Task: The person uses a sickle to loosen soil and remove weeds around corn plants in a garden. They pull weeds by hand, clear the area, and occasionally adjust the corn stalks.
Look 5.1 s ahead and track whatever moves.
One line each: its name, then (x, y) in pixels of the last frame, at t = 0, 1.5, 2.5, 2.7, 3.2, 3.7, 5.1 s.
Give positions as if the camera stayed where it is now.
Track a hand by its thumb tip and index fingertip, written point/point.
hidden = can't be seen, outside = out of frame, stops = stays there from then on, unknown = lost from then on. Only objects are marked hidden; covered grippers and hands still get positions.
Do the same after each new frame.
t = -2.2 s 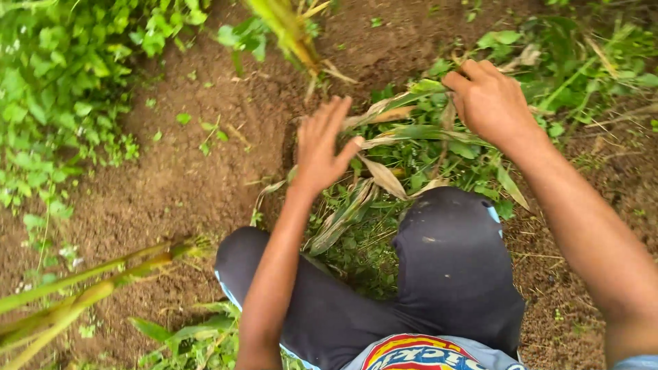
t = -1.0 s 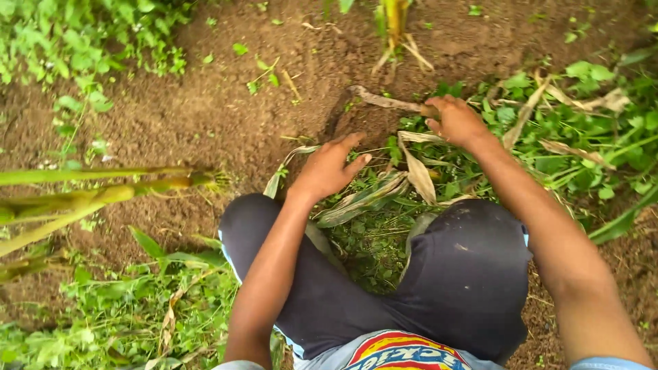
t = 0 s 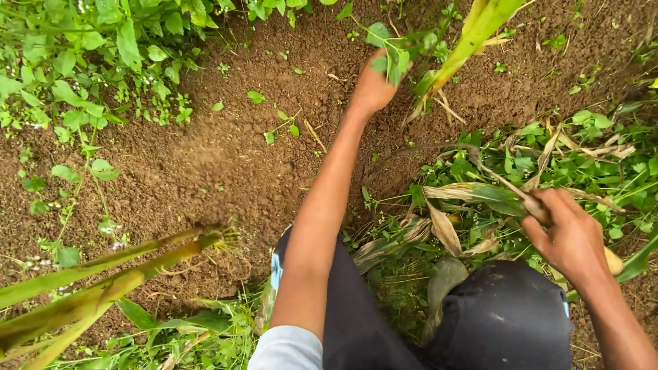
sickle with wooden handle: (511, 188) (491, 185) (544, 175) (451, 162) (443, 163) (430, 179) (381, 117)
bunch of long leafy weeds: (393, 51) (345, 110) (341, 53) (325, 57) (343, 71) (350, 77) (299, 50)
left hand: (403, 66)/(404, 43) (321, 163)/(317, 165) (364, 70)/(370, 59) (358, 79)/(368, 75) (365, 99)/(373, 90) (368, 106)/(381, 108) (324, 78)/(320, 76)
right hand: (529, 218)/(530, 201) (478, 209)/(485, 195) (563, 216)/(575, 195) (450, 201)/(460, 200) (415, 197)/(421, 202) (419, 203)/(418, 202) (364, 138)/(370, 133)

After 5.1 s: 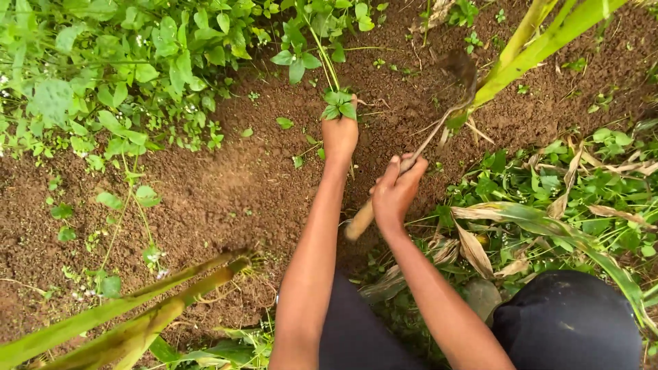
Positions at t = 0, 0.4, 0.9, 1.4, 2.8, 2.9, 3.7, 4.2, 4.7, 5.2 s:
sickle with wooden handle: (429, 139) (426, 94) (418, 116) (435, 126) (431, 126) (452, 121) (455, 165) (637, 119) outside outside
bunch of long leafy weeds: (329, 77) (327, 67) (323, 81) (318, 83) (324, 87) (325, 87) (265, 111) (371, 137) (514, 250) (560, 243)
left hand: (353, 103)/(347, 101) (352, 90)/(350, 95) (369, 61)/(362, 61) (363, 73)/(368, 81) (371, 79)/(378, 102) (371, 78)/(379, 101) (316, 113)/(342, 128) (429, 228)/(425, 247) (498, 292)/(491, 291) (515, 242)/(521, 245)
right hand: (396, 159)/(401, 154) (404, 117)/(397, 117) (397, 144)/(395, 146) (419, 150)/(422, 145) (415, 156)/(414, 156) (421, 155)/(421, 153) (463, 210)/(474, 211) (649, 165)/outside outside outside

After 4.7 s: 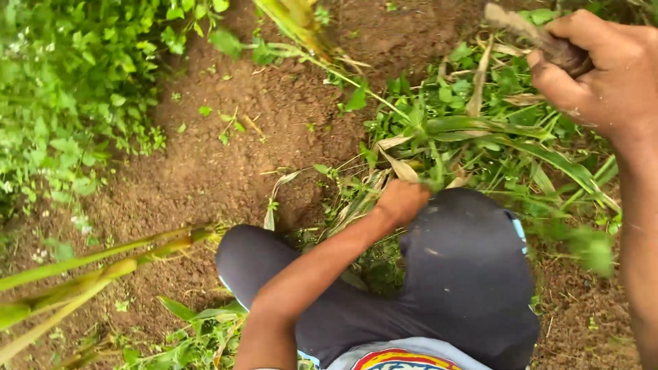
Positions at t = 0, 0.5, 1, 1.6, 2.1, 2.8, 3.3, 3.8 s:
sickle with wooden handle: (519, 26) (536, 90) (599, 92) (565, 87) (588, 109) (566, 112) (524, 118) (482, 108)
bunch of long leafy weeds: (452, 164) (499, 145) (487, 125) stops
small weed sprig: hidden hidden hidden (448, 22) (501, 29) hidden hidden hidden
thin weed stem: hidden hidden hidden hidden hidden (264, 14) (235, 55) (319, 122)
left hand: (423, 205)/(417, 206) (432, 156)/(439, 157) (458, 140)/(432, 108) (375, 31)/(377, 38) (469, 58)/(467, 84) (274, 26)/(287, 27) (242, 82)/(249, 99) (330, 142)/(338, 156)
right hand: (534, 55)/(547, 36) (551, 127)/(548, 133) (577, 126)/(578, 130) (541, 126)/(543, 125) (558, 138)/(560, 137) (537, 158)/(536, 157) (503, 163)/(504, 159) (473, 148)/(474, 145)

